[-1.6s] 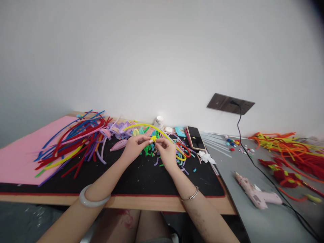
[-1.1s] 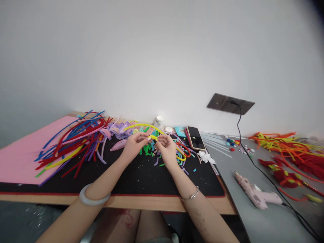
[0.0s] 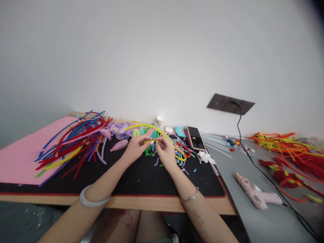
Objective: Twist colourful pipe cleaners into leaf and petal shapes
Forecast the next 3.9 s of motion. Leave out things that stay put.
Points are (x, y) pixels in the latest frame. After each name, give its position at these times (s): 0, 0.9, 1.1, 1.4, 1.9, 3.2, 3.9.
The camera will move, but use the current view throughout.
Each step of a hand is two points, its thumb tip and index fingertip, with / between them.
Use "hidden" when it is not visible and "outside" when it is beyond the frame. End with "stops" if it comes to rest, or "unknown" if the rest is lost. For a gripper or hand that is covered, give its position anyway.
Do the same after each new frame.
crinkled yellow pipe cleaner: (153, 142) (151, 141) (154, 137) (155, 142) (158, 163) (152, 138) (148, 139)
left hand: (153, 142)/(153, 141) (153, 142)/(152, 144) (150, 139)/(149, 142) (154, 144)/(154, 142) (155, 161)/(149, 168) (142, 127)/(137, 137) (133, 125)/(130, 135)
right hand: (157, 144)/(155, 140) (160, 141)/(161, 139) (162, 140)/(162, 138) (163, 141)/(162, 139) (164, 163)/(162, 163) (170, 146)/(166, 145) (166, 148)/(164, 150)

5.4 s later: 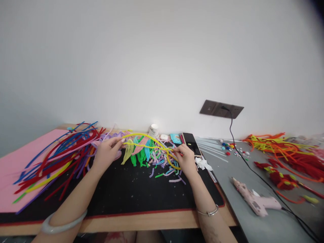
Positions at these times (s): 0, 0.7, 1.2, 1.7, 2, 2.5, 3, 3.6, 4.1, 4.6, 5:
crinkled yellow pipe cleaner: (148, 147) (150, 147) (146, 145) (149, 144) (152, 150) (155, 152) (157, 153) (158, 159) (157, 159) (153, 164) (151, 167)
left hand: (124, 141)/(125, 142) (123, 142)/(124, 138) (117, 138)/(117, 134) (123, 144)/(123, 139) (127, 152)/(128, 151) (127, 159)/(128, 156) (128, 158)/(130, 155) (128, 170)/(132, 162) (128, 168)/(128, 165) (114, 183)/(113, 180) (120, 171)/(125, 168)
right hand: (176, 149)/(174, 154) (178, 148)/(177, 153) (175, 149)/(175, 154) (177, 149)/(176, 153) (178, 148)/(177, 153) (181, 148)/(180, 149) (181, 148)/(180, 148) (183, 154)/(182, 153) (183, 153)/(181, 154) (186, 154)/(183, 156) (181, 154)/(179, 157)

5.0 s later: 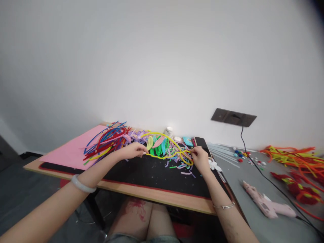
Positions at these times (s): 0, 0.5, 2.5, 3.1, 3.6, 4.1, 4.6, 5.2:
crinkled yellow pipe cleaner: (168, 158) (168, 154) (159, 138) (159, 137) (162, 143) (164, 144) (166, 152) (167, 153)
smooth yellow pipe cleaner: (166, 136) (166, 136) (166, 136) (165, 124) (166, 133) (165, 145) (166, 153) (167, 153)
left hand: (146, 156)/(148, 156) (145, 158)/(143, 159) (163, 137)/(162, 142) (165, 135)/(164, 138) (168, 138)/(167, 139) (170, 140)/(167, 146) (172, 148)/(169, 153) (173, 151)/(169, 155)
right hand: (192, 151)/(190, 154) (194, 151)/(192, 154) (172, 139)/(170, 142) (184, 134)/(180, 132) (173, 142)/(171, 140) (172, 139)/(171, 143) (172, 141)/(174, 143) (179, 138)/(179, 139)

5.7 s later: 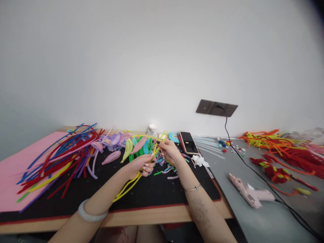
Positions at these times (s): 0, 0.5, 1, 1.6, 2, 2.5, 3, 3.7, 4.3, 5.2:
crinkled yellow pipe cleaner: (147, 165) (146, 167) (153, 158) (151, 159) (153, 158) (157, 161) (156, 166) (153, 165) (150, 161) (151, 163)
smooth yellow pipe cleaner: (147, 167) (146, 168) (153, 160) (152, 160) (154, 160) (157, 161) (156, 164) (153, 167) (150, 163) (151, 165)
left hand: (156, 155)/(153, 161) (158, 157)/(153, 163) (159, 156)/(153, 163) (158, 154)/(153, 161) (159, 157)/(151, 164) (159, 161)/(157, 168) (160, 166)/(158, 169) (159, 159)/(160, 166) (157, 155)/(154, 162) (159, 159)/(156, 161)
right hand: (157, 142)/(159, 145) (159, 139)/(156, 141) (169, 134)/(167, 139) (151, 146)/(151, 151) (163, 137)/(165, 145) (170, 134)/(169, 141) (166, 136)/(165, 141) (156, 140)/(159, 146) (159, 138)/(161, 144) (162, 139)/(163, 140)

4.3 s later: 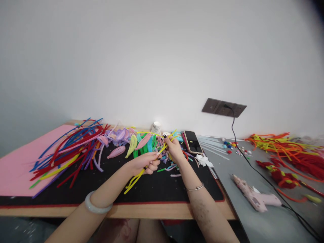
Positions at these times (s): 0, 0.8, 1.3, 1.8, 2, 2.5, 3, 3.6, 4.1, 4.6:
crinkled yellow pipe cleaner: (154, 158) (155, 160) (157, 153) (153, 139) (154, 141) (159, 145) (159, 149) (157, 152) (156, 150) (155, 148)
smooth yellow pipe cleaner: (154, 159) (155, 161) (158, 154) (153, 141) (154, 143) (159, 146) (160, 150) (158, 152) (157, 151) (157, 149)
right hand: (164, 136)/(166, 142) (167, 137)/(168, 137) (176, 133)/(180, 135) (176, 140)/(177, 137) (170, 142)/(166, 140) (162, 145)/(166, 152) (161, 143)/(165, 150) (160, 147)/(163, 155) (160, 146)/(162, 154) (155, 151)/(159, 156)

